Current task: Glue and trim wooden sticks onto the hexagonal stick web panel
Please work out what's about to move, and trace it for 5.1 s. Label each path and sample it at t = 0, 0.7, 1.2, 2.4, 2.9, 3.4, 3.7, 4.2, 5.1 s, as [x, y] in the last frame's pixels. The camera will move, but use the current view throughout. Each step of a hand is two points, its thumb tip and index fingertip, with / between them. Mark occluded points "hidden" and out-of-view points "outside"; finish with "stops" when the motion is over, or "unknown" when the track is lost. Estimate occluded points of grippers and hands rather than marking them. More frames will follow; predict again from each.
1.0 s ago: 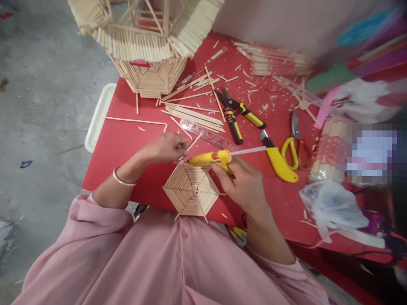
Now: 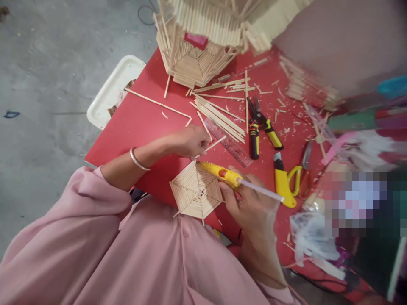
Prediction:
yellow hot glue gun: [224, 174] [221, 174] [223, 174] [233, 173] [233, 172] [234, 173] [240, 175] [242, 175] [238, 176]
right hand: [221, 181]/[225, 169] [220, 181]/[222, 168] [221, 181]/[224, 166] [230, 180]/[237, 196] [231, 177]/[235, 195] [233, 178]/[236, 197] [239, 180]/[241, 199] [241, 180]/[246, 200] [236, 182]/[241, 201]

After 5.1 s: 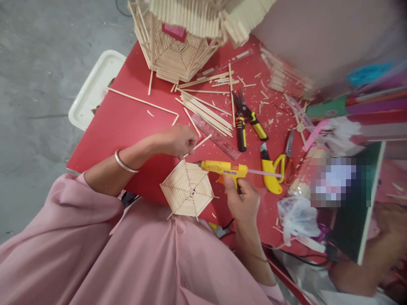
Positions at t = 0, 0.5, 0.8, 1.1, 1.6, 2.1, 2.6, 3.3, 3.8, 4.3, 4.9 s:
yellow hot glue gun: [228, 169] [236, 171] [239, 171] [240, 170] [240, 171] [239, 174] [241, 175] stops
right hand: [226, 176]/[232, 193] [234, 177]/[242, 197] [238, 177]/[245, 196] [239, 176]/[245, 196] [238, 177]/[249, 198] [237, 181]/[250, 203] [240, 182]/[251, 203] stops

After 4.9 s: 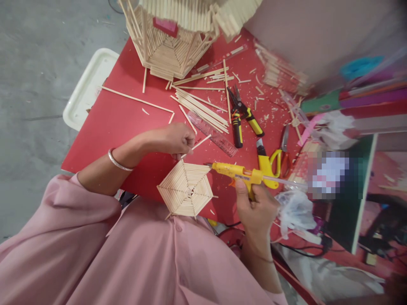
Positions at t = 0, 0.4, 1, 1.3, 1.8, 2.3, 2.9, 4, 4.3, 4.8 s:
yellow hot glue gun: [240, 173] [240, 173] [238, 172] [234, 172] [244, 175] [243, 176] [243, 185] [240, 176] [231, 177] [216, 174]
right hand: [238, 180]/[248, 201] [237, 179]/[250, 202] [234, 179]/[247, 202] [232, 179]/[242, 200] [242, 181]/[252, 202] [239, 183]/[249, 203] [234, 189]/[239, 198] [236, 184]/[243, 202] [227, 185]/[233, 198] [213, 182]/[215, 186]

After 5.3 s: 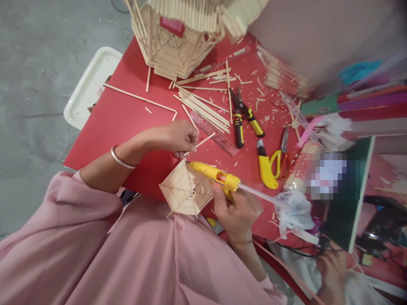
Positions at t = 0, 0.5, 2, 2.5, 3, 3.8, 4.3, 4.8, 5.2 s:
yellow hot glue gun: [218, 175] [245, 178] [212, 156] [213, 157] [211, 157] [234, 168] [220, 161] [231, 166] [238, 168]
short wooden stick: [202, 142] [203, 142] [198, 142] [200, 144] [198, 142] [200, 149] [201, 152] [201, 154] [201, 156]
right hand: [216, 184]/[218, 191] [246, 182]/[243, 198] [215, 166]/[216, 167] [214, 166]/[216, 167] [213, 167]/[214, 169] [231, 177]/[233, 178] [221, 171]/[221, 172] [229, 175]/[230, 176] [234, 177]/[237, 179]

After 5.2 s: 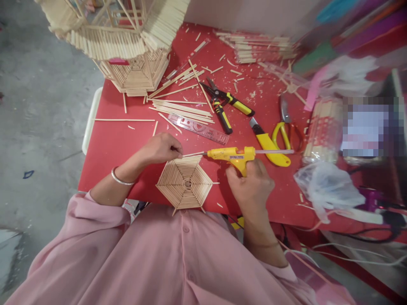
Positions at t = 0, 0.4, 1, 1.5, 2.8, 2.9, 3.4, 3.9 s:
yellow hot glue gun: [234, 155] [235, 155] [241, 156] [244, 159] stops
short wooden stick: [191, 154] [190, 155] [189, 155] [189, 155] [187, 157] [188, 158] [191, 168] [195, 177]
hexagonal stick web panel: [185, 182] [185, 182] [185, 182] [185, 183] [181, 185] [182, 186] [186, 198] [191, 211]
left hand: [177, 155]/[180, 158] [177, 155]/[180, 158] [176, 154]/[182, 159] [175, 155]/[181, 158] [174, 156]/[175, 159] [176, 158]/[175, 161] [174, 169]/[176, 172] [179, 180]/[179, 183]
right hand: [233, 166]/[237, 167] [235, 166]/[238, 168] [233, 163]/[246, 173] [206, 153]/[198, 155] [194, 175]/[203, 180] [195, 176]/[204, 180] [200, 190]/[199, 188] [205, 202]/[201, 196]

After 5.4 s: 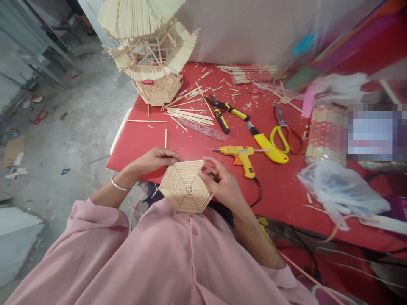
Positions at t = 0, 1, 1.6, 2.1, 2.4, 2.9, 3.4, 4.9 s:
left hand: [178, 162]/[183, 164] [177, 167]/[181, 164] [176, 167]/[180, 162] [174, 167]/[175, 164] stops

